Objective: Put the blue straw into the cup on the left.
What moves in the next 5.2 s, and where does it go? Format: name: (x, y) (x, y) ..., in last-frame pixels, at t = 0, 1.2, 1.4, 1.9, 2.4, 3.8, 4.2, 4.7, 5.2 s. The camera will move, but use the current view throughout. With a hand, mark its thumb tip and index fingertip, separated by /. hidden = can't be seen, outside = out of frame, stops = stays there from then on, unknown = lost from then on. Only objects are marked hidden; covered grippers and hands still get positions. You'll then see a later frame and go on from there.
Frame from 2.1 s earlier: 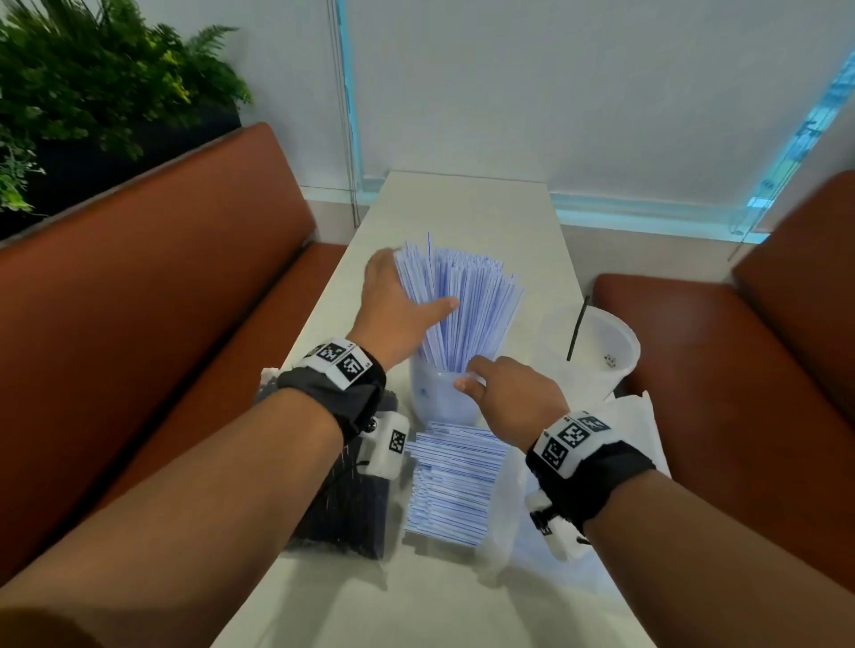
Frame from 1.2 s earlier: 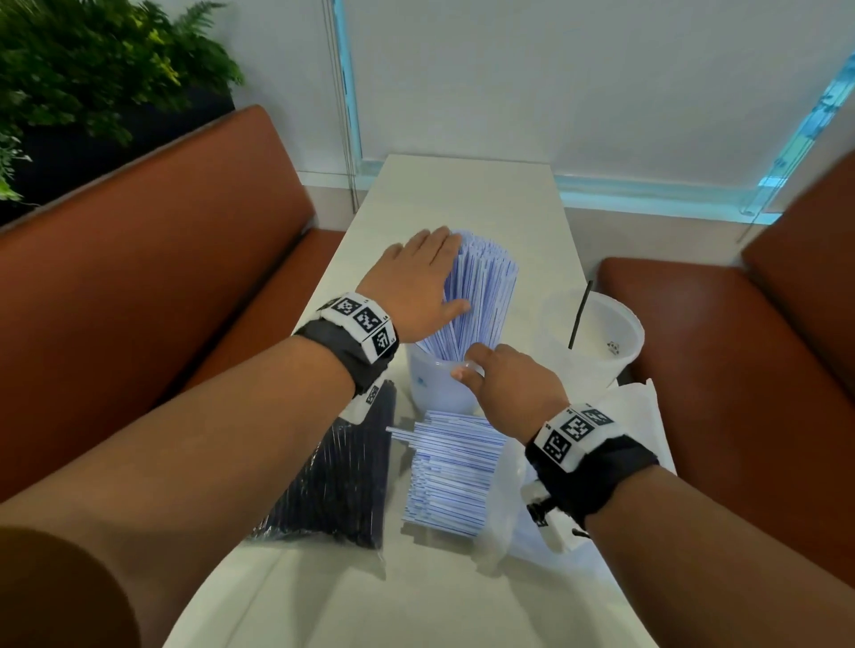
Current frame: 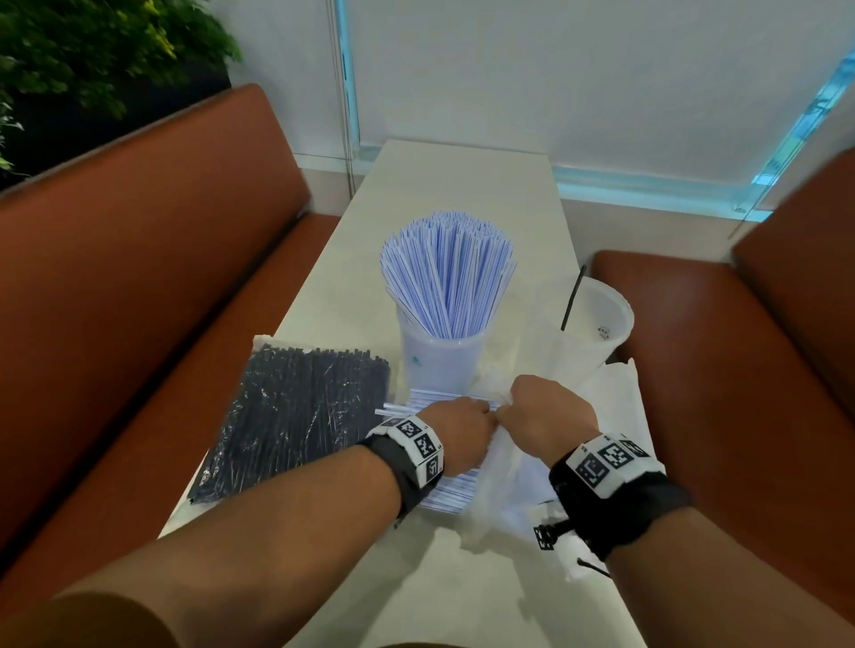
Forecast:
bunch of blue striped straws: (448, 409) (390, 381) (404, 377) (402, 374) (428, 270) (392, 231) (420, 275) hidden hidden
left hand: (484, 445)/(486, 427) (371, 391)/(376, 377) (397, 387)/(406, 364) (436, 375)/(443, 364) (460, 260)/(446, 241) (411, 207)/(404, 204) (454, 245)/(394, 199) (464, 246)/(443, 222) (497, 306)/(450, 204)
right hand: (507, 403)/(520, 410) (508, 330)/(491, 335) (521, 327)/(547, 315) (518, 323)/(488, 339) (518, 320)/(464, 338) (447, 344)/(466, 352) (448, 346)/(466, 350) (449, 347)/(465, 346) (448, 349)/(456, 332)

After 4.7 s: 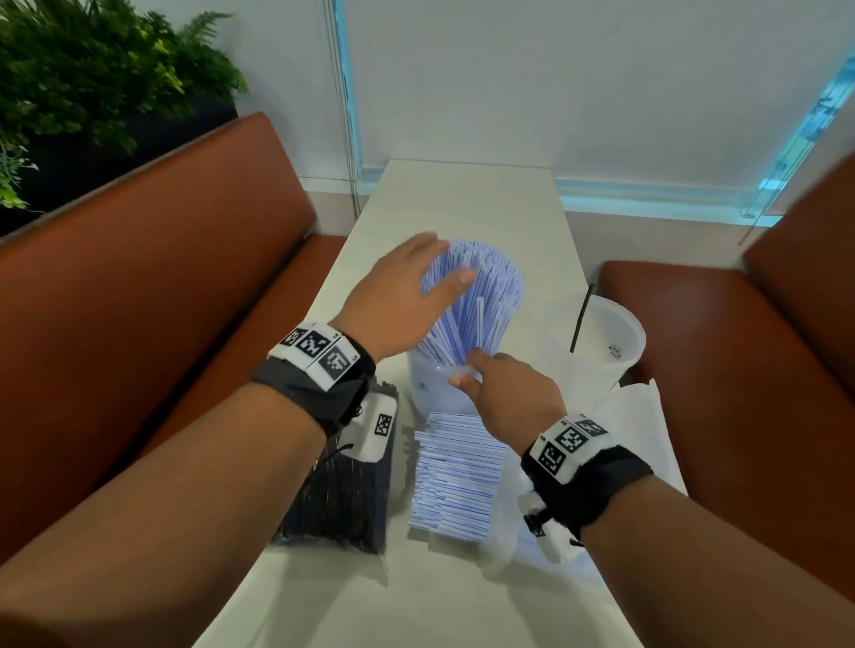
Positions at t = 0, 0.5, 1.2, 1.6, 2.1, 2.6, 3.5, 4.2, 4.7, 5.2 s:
bunch of blue striped straws: hidden hidden hidden hidden hidden hidden (492, 439) (402, 434) (405, 419) (435, 317)
left hand: (468, 274)/(447, 247) (504, 332)/(452, 230) (492, 278)/(472, 233) (497, 295)/(476, 237) (459, 304)/(439, 237) (496, 462)/(499, 433) (492, 459)/(493, 443) (397, 434)/(403, 428) (406, 429)/(410, 416) (460, 335)/(457, 332)
right hand: (456, 372)/(472, 370) (456, 374)/(464, 356) (457, 377)/(474, 373) (458, 377)/(475, 371) (488, 413)/(537, 410) (526, 426)/(534, 434) (533, 422)/(535, 432) (521, 419)/(537, 434) (496, 363)/(475, 380) (542, 361)/(498, 377)

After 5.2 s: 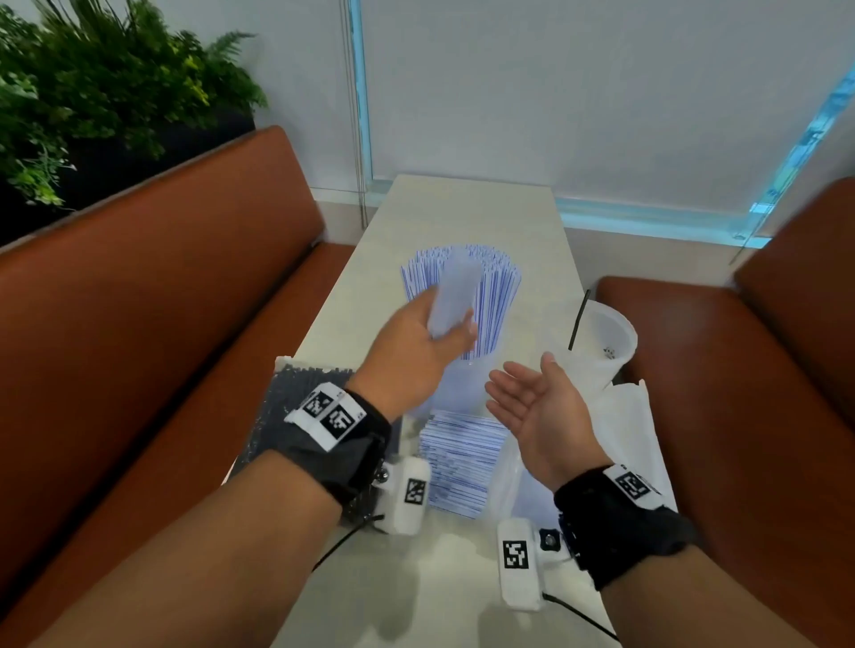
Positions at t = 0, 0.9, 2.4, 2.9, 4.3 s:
left hand: (470, 324)/(468, 321) (463, 291)/(452, 279) (489, 295)/(478, 246) (480, 294)/(448, 234) (513, 274)/(493, 259)
right hand: (542, 353)/(501, 369) (457, 388)/(466, 398) (462, 364)/(478, 372) (461, 366)/(475, 367) (489, 407)/(534, 421)

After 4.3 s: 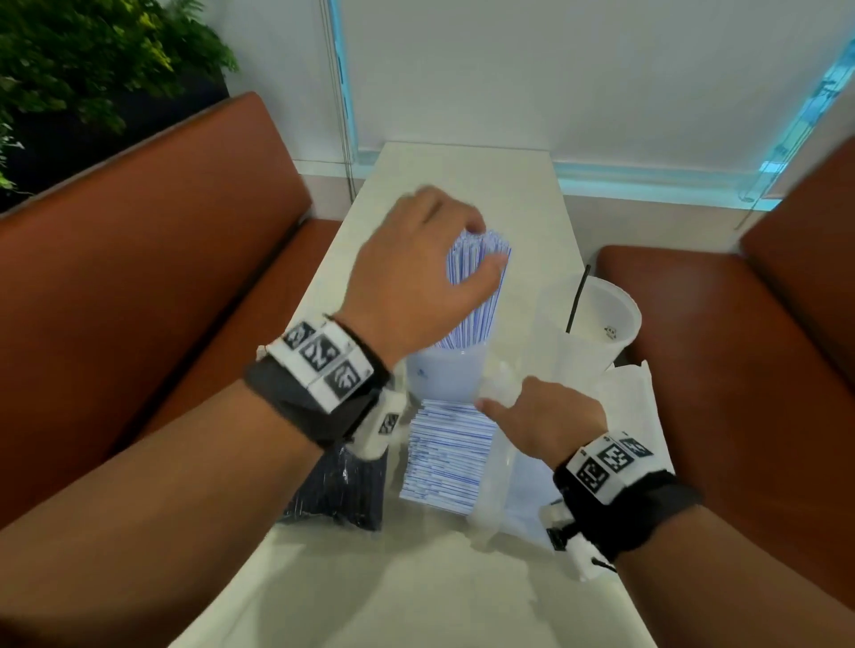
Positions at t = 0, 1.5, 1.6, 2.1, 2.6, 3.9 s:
bunch of blue striped straws: hidden (379, 399) (374, 395) (391, 414) (413, 309) (385, 256)
left hand: (501, 255)/(479, 238) (354, 403)/(358, 396) (345, 401)/(347, 392) (449, 415)/(455, 395) (426, 266)/(409, 262) (369, 197)/(367, 200)
right hand: (482, 397)/(530, 409) (507, 396)/(528, 407) (507, 364)/(522, 383) (488, 350)/(461, 375) (528, 340)/(476, 357) (456, 358)/(474, 351)

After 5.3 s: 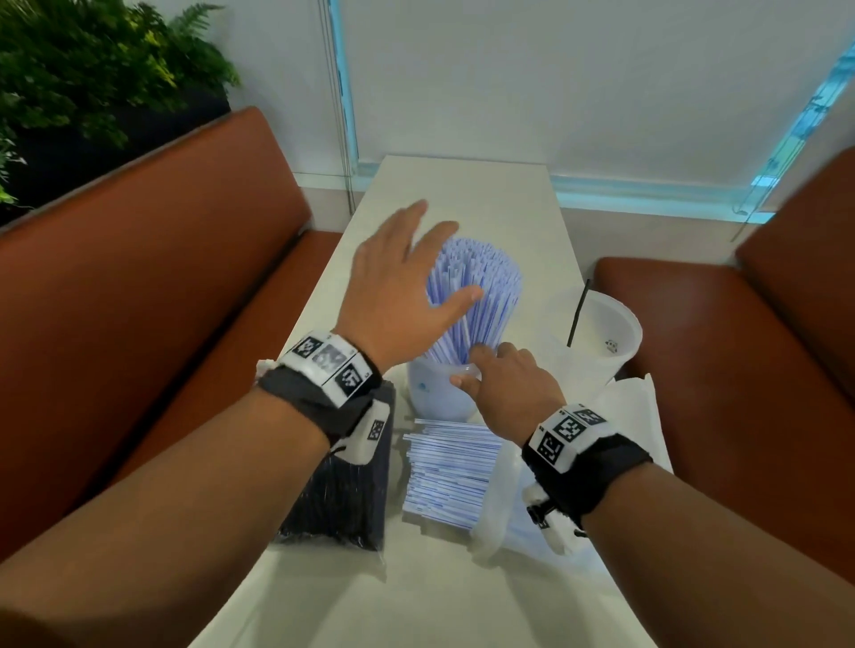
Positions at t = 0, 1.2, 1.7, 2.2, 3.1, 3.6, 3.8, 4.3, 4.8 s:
bunch of blue striped straws: hidden hidden hidden hidden (362, 421) (409, 416) (408, 425) (398, 312) (396, 314)
clear plastic straw bag: (514, 501) (514, 501) (521, 507) (530, 510) (519, 511) stops
left hand: (474, 286)/(448, 223) (509, 289)/(475, 224) (479, 389)/(464, 401) (489, 469)/(489, 450) (354, 423)/(360, 412) (432, 422)/(437, 402) (454, 426)/(453, 411) (413, 266)/(392, 262) (416, 289)/(400, 283)
right hand: (456, 373)/(474, 361) (464, 370)/(475, 355) (515, 427)/(530, 447) (522, 426)/(531, 448) (501, 388)/(518, 393) (511, 366)/(482, 385) (509, 362)/(481, 394) (529, 359)/(475, 379) (473, 365)/(461, 360)

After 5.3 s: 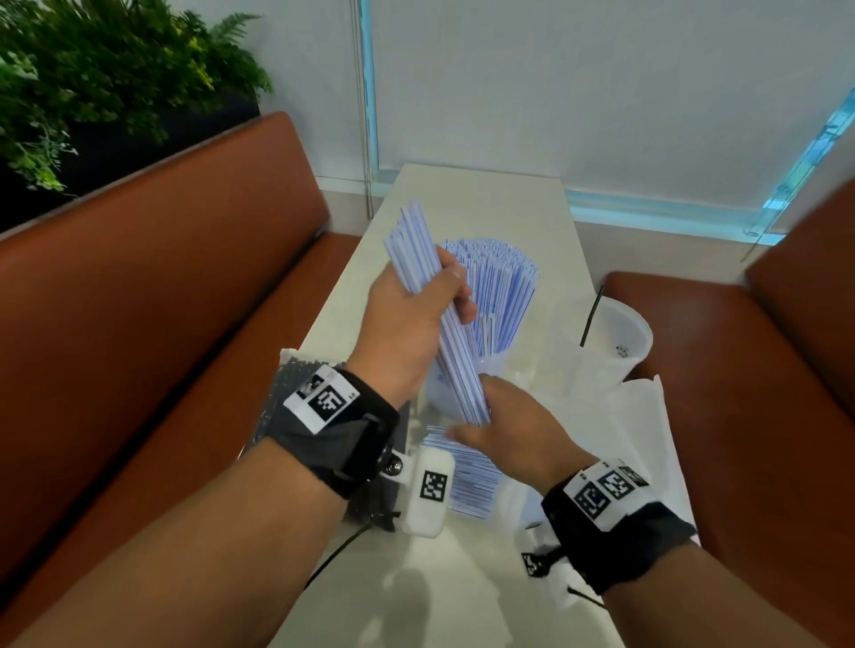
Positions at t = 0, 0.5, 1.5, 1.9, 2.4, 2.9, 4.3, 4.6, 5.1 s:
bunch of blue striped straws: (441, 314) (416, 224) (456, 298) (470, 324) hidden hidden hidden hidden hidden
bunch of blue striped straws: hidden hidden hidden hidden hidden hidden (488, 437) (444, 413) (395, 388)
clear plastic straw bag: (530, 500) (530, 500) (530, 500) (530, 500) (530, 500) (530, 500) (549, 487) (546, 470) (549, 481)
left hand: (452, 271)/(449, 269) (414, 178)/(408, 181) (505, 299)/(490, 241) (499, 338)/(449, 251) (530, 270)/(492, 215) (525, 306)/(480, 211) (496, 438)/(493, 426) (447, 421)/(455, 407) (377, 387)/(386, 373)
right hand: (448, 425)/(463, 403) (479, 357)/(493, 370) (482, 359)/(490, 370) (476, 361)/(476, 362) (480, 361)/(490, 366) (483, 355)/(492, 344) (540, 410)/(546, 428) (547, 395)/(554, 416) (530, 371)/(544, 399)

